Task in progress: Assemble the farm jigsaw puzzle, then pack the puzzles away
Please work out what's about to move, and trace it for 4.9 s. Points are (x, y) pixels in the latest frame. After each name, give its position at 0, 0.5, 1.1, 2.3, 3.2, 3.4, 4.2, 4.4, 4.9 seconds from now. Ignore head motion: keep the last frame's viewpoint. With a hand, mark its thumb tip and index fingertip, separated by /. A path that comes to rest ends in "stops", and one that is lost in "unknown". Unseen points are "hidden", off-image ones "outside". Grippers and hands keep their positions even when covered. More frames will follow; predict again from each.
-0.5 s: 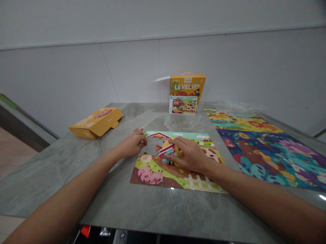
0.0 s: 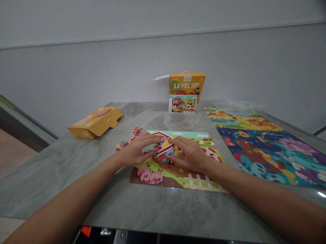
red-and-white striped barn puzzle piece: (166, 151) (166, 151) (167, 153) (166, 152) (165, 147) (164, 148) (161, 147) stops
left hand: (155, 152)/(163, 142) (159, 159)/(164, 146) (161, 164)/(158, 154) (156, 148)/(153, 151) (161, 148)/(155, 146) (160, 149)/(162, 143) (156, 148)/(157, 144) stops
right hand: (168, 157)/(167, 143) (169, 156)/(168, 144) (168, 159)/(167, 146) (171, 153)/(166, 147) (173, 151)/(170, 150) (172, 150)/(170, 149) (175, 150)/(168, 149) (174, 150)/(169, 150) (173, 153)/(167, 151)

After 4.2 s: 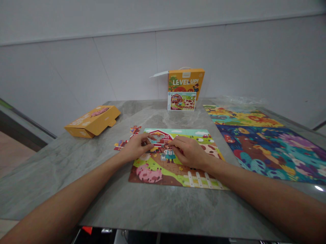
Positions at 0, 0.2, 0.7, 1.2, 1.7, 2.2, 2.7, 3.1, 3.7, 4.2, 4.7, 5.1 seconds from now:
red-and-white striped barn puzzle piece: (159, 146) (159, 147) (158, 146) (156, 147) (160, 129) (156, 137) (155, 139) stops
left hand: (154, 146)/(156, 142) (154, 146)/(155, 143) (154, 147)/(155, 144) (153, 145)/(155, 142) (144, 137)/(148, 133) (149, 142)/(152, 137) (150, 141)/(152, 141) (151, 141)/(152, 142) (151, 139)/(153, 141) (152, 141)/(156, 141) stops
right hand: (173, 148)/(167, 147) (173, 148)/(167, 148) (172, 151)/(165, 149) (157, 142)/(154, 143) (167, 128)/(163, 127) (162, 136)/(155, 134) (162, 138)/(159, 137) (163, 137)/(161, 137) stops

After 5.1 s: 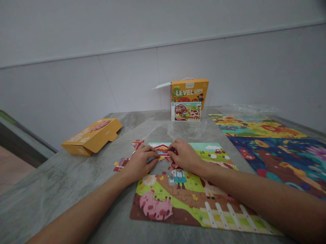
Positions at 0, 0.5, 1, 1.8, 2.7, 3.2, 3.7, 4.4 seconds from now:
left hand: (157, 160)/(162, 159) (158, 160)/(162, 158) (157, 160)/(164, 158) (157, 160)/(163, 158) (156, 160)/(163, 158) (140, 148)/(142, 142) unknown

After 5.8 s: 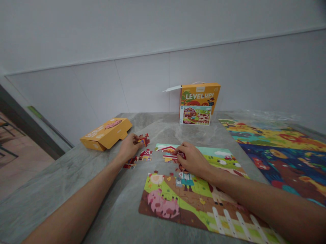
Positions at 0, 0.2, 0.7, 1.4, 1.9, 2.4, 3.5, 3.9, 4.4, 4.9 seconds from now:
barn door puzzle piece: (143, 140) (155, 144) (168, 153) (168, 165) (171, 166) stops
left hand: (143, 143)/(140, 139) (150, 142)/(152, 139) (163, 155)/(164, 148) (167, 178)/(168, 164) (170, 180)/(170, 165) (171, 179)/(171, 165) (170, 176)/(177, 166) (171, 176)/(177, 165) (168, 171)/(176, 165) (168, 171)/(176, 165)
right hand: (179, 154)/(174, 155) (176, 155)/(172, 144) (170, 163)/(169, 151) (172, 182)/(173, 167) (177, 156)/(179, 161) (178, 153)/(180, 160) stops

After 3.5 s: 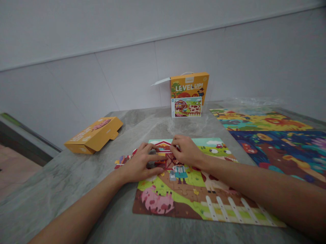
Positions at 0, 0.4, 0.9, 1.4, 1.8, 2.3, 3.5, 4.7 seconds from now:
barn window puzzle piece: (134, 152) (134, 152) (134, 152) (134, 152) (134, 152) (134, 152) (137, 154) (149, 160)
left hand: (164, 172)/(170, 160) (164, 171)/(170, 160) (161, 167)/(169, 159) (162, 167)/(169, 159) (161, 167)/(172, 161) (161, 168)/(167, 162) (143, 157)/(138, 151) (150, 158)/(156, 156)
right hand: (171, 146)/(173, 153) (171, 146)/(173, 153) (171, 146)/(173, 153) (171, 147)/(173, 153) (171, 147)/(173, 153) (168, 163)/(166, 154) (177, 148)/(171, 149) (175, 148)/(171, 149)

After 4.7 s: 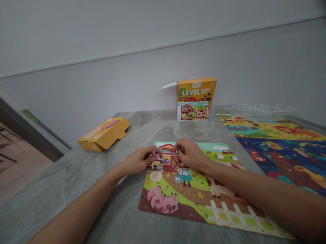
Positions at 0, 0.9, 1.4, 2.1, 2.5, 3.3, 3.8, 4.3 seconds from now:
barn window puzzle piece: (156, 160) (157, 152) stops
red, yellow and purple puzzle piece: (128, 161) (128, 161) (128, 161) (128, 161) (128, 161) (128, 161) (128, 161) (135, 162)
left hand: (156, 159)/(162, 157) (158, 153)/(160, 149) (160, 155)/(163, 149) (160, 155)/(157, 148) (160, 155)/(156, 149) (160, 155)/(156, 150) (144, 157)/(142, 152) (132, 164)/(133, 157)

